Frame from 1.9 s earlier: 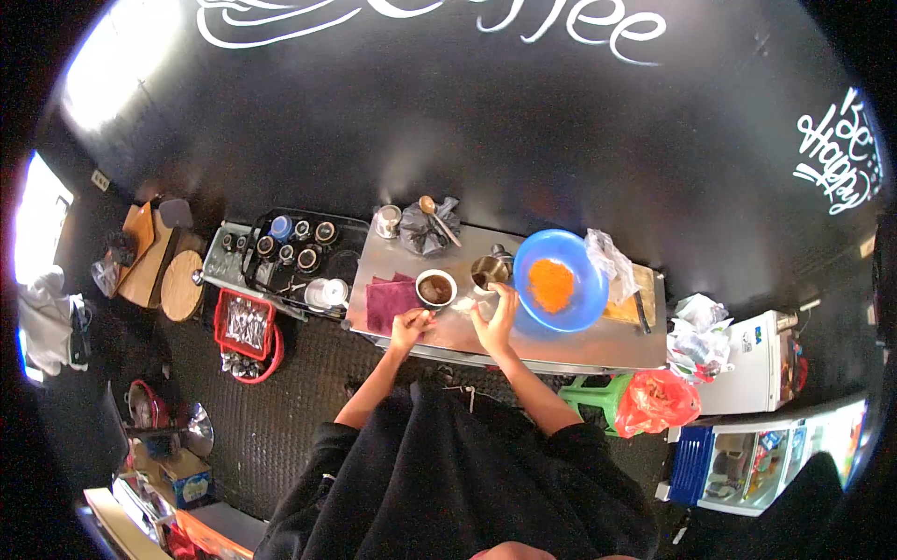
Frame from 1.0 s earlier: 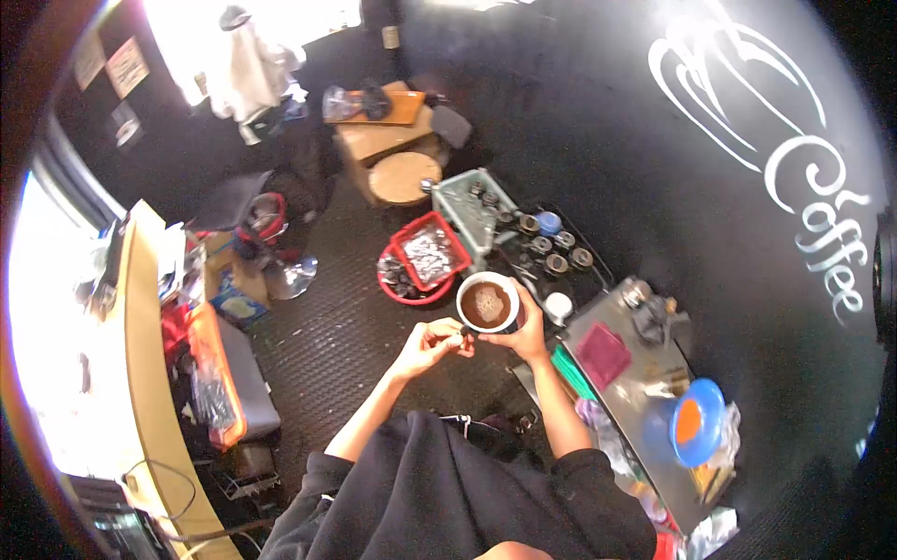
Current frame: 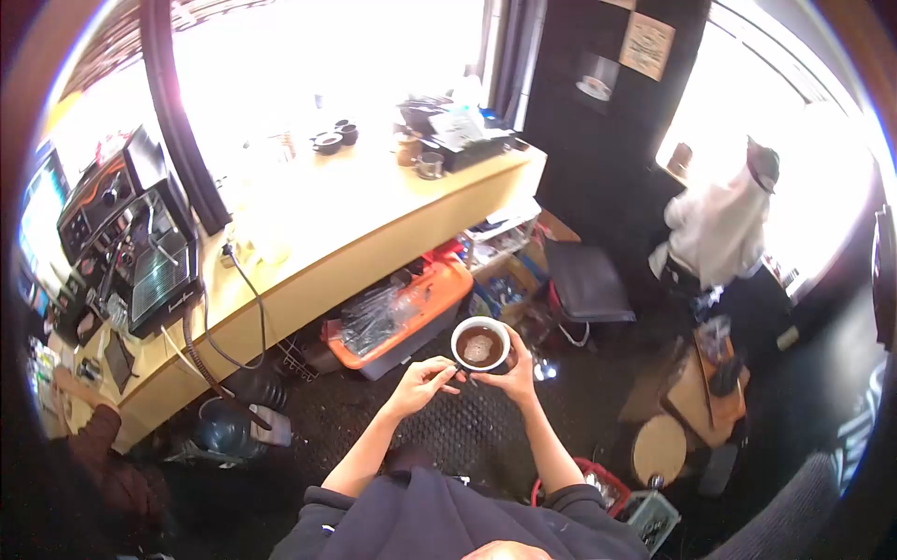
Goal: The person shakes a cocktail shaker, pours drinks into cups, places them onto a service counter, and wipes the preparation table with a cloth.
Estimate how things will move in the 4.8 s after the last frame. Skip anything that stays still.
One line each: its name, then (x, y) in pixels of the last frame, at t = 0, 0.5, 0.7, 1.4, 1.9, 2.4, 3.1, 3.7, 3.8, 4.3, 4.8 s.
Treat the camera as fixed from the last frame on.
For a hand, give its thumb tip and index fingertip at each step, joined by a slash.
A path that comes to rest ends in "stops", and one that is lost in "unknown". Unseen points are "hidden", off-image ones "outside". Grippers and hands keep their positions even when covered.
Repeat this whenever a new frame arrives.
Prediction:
black cup with white interior: (479, 346) (377, 214) (367, 189) (364, 158) (356, 140) (355, 136) (359, 137) (358, 139) (358, 139) (358, 139) hidden
left hand: (452, 369)/(463, 374) (363, 236)/(366, 242) (355, 206)/(358, 213) (358, 170)/(356, 179) (347, 148)/(343, 152) (350, 156)/(338, 146) (354, 157)/(339, 145) (374, 164)/(362, 151) (381, 168)/(371, 154) (416, 260)/(425, 250) (403, 400)/(405, 394)
right hand: (473, 377)/(497, 324) (375, 236)/(390, 202) (365, 208)/(380, 181) (365, 173)/(371, 153) (353, 152)/(366, 137) (353, 148)/(365, 132) (356, 149)/(371, 132) (380, 174)/(381, 163) (385, 180)/(387, 169) (426, 293)/(436, 287) (429, 500)/(432, 504)

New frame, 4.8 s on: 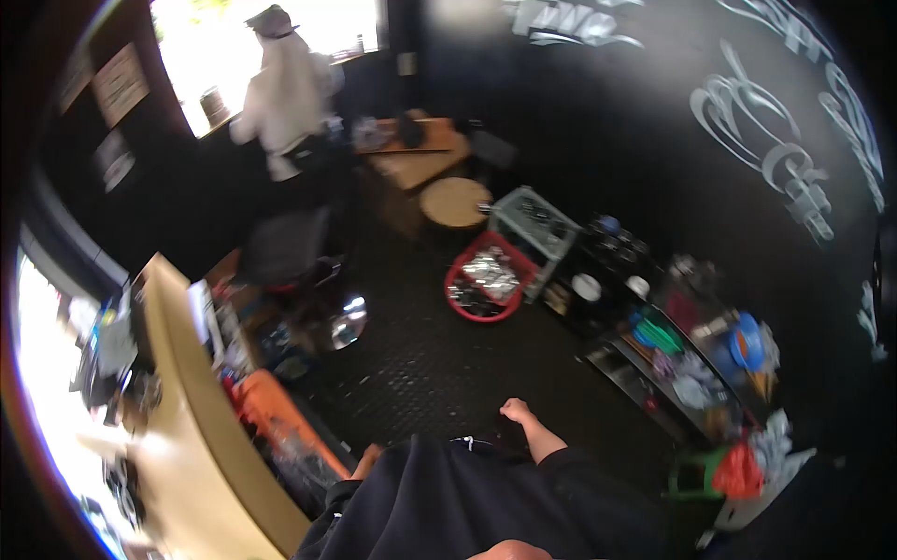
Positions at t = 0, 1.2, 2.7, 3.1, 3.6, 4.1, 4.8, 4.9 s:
all-black cup: hidden (631, 254) (622, 260) (642, 247) (689, 246) (727, 290) (702, 320) (704, 320)
left hand: (393, 444)/(387, 443) (535, 325)/(531, 325) (609, 289)/(602, 272) (626, 241)/(626, 249) (683, 237)/(682, 239) (721, 289)/(720, 288) (699, 317)/(697, 319) (701, 316)/(699, 318)
right hand: (497, 409)/(501, 406) (629, 375)/(628, 377) (621, 268)/(619, 248) (639, 252)/(644, 232) (682, 255)/(693, 241) (726, 296)/(738, 283) (728, 320)/(744, 308) (724, 321)/(739, 312)

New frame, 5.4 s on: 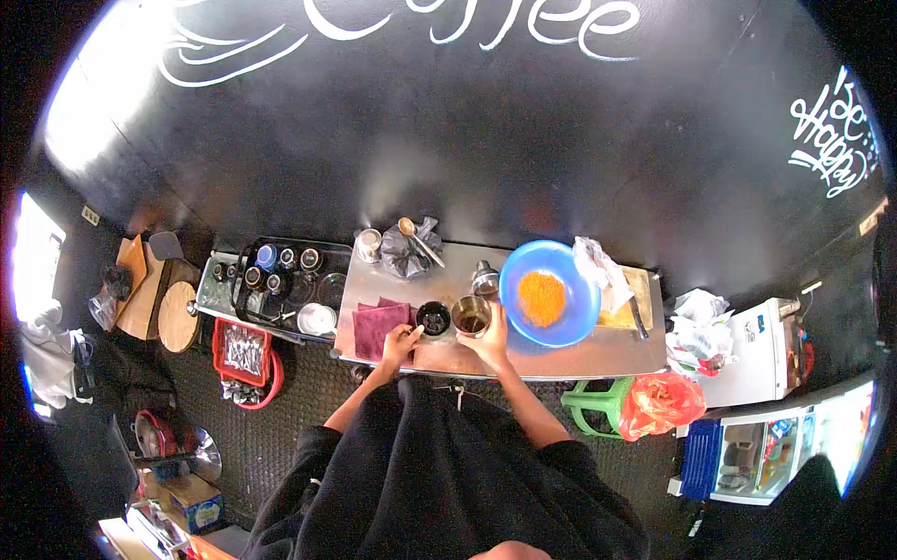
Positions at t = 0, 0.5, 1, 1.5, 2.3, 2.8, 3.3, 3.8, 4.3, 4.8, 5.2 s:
steel cocktail shaker body: (471, 316) (462, 320) (457, 318) (456, 318) (454, 319) (454, 319) (453, 319) (453, 321) (471, 307) stops
right hand: (459, 332)/(486, 302) (459, 341)/(473, 298) (458, 342)/(461, 296) (457, 342)/(458, 294) (457, 340)/(452, 291) (458, 342)/(451, 291) (457, 342)/(451, 291) (456, 345)/(454, 295) (458, 326)/(483, 292) (461, 331)/(491, 290) (470, 344)/(504, 303)

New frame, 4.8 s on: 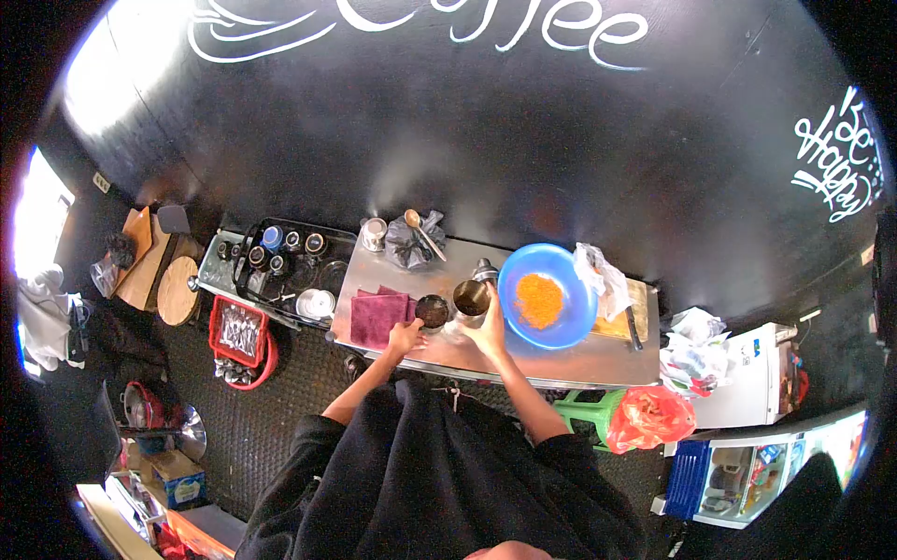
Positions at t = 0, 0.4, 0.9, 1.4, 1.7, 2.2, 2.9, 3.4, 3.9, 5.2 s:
all-black cup: (432, 311) (422, 315) (347, 348) (211, 459) (163, 479) (133, 528) hidden hidden hidden hidden
left hand: (421, 318)/(424, 328) (410, 323)/(413, 336) (327, 361)/(339, 372) (198, 477)/(214, 486) (159, 501)/(171, 506) (142, 550)/(144, 545) unknown
right hand: (457, 324)/(490, 285) (465, 336)/(501, 298) (354, 385)/(358, 336) (217, 486)/(190, 448) (173, 500)/(146, 471) (137, 537)/(121, 526) unknown

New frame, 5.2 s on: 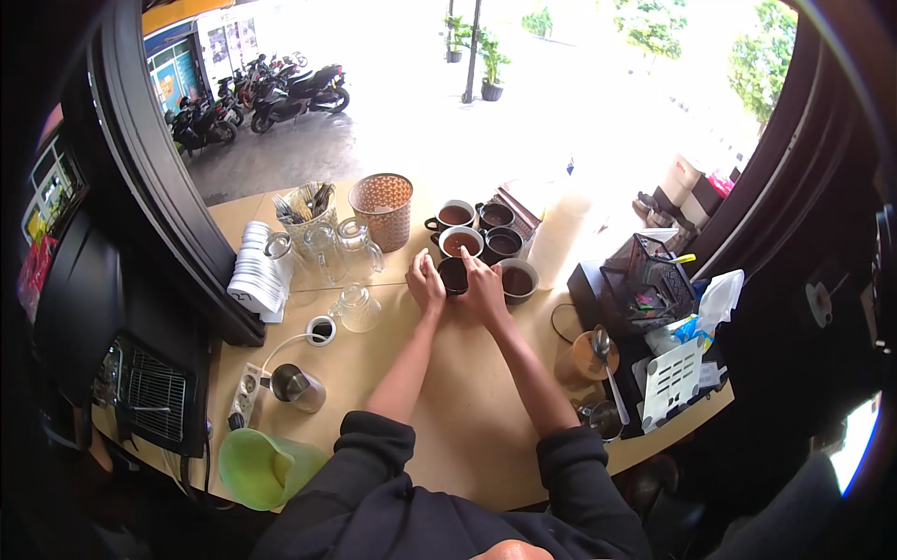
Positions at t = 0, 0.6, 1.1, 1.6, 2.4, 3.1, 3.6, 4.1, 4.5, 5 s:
left hand: (425, 254)/(426, 249) (438, 284)/(419, 272) (493, 411)/(478, 374) outside outside outside unknown
right hand: (454, 299)/(468, 247) (456, 322)/(478, 270) (478, 443)/(502, 417) outside outside outside unknown

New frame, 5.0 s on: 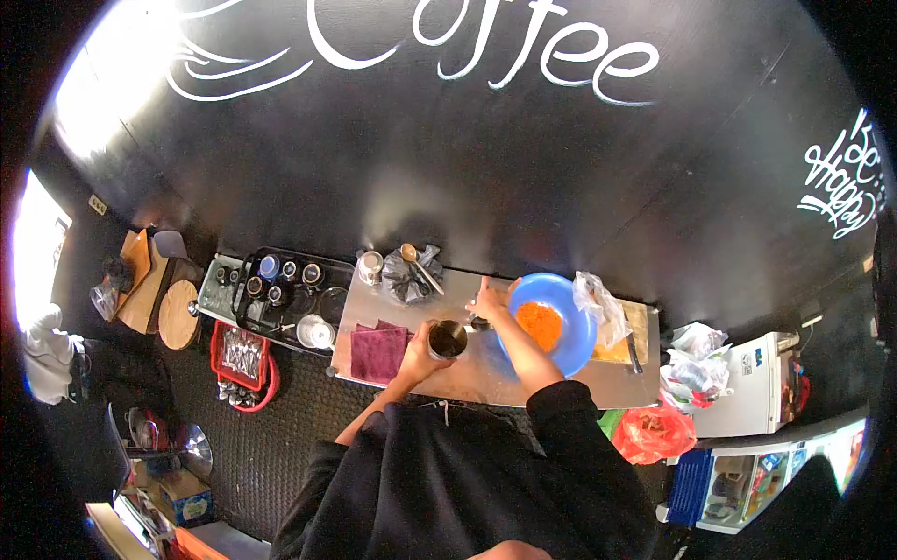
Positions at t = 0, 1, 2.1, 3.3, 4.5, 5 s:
steel cocktail shaker body: (446, 340) (436, 344) (438, 341) (465, 274) stops
steel cocktail shaker lid: (479, 316) (444, 333) (444, 330) (473, 259) stops
maroon cloth: (378, 353) (378, 353) (378, 353) (381, 352) (431, 348) (433, 356)
left hand: (453, 360)/(438, 323) (447, 356)/(433, 323) (450, 352)/(428, 323) (403, 368)/(383, 339) (390, 364)/(382, 367) (425, 380)/(409, 349)
right hand: (469, 309)/(490, 275) (439, 338)/(450, 315) (433, 351)/(444, 313) (448, 308)/(472, 289) (483, 367)/(481, 361) (433, 362)/(469, 347)

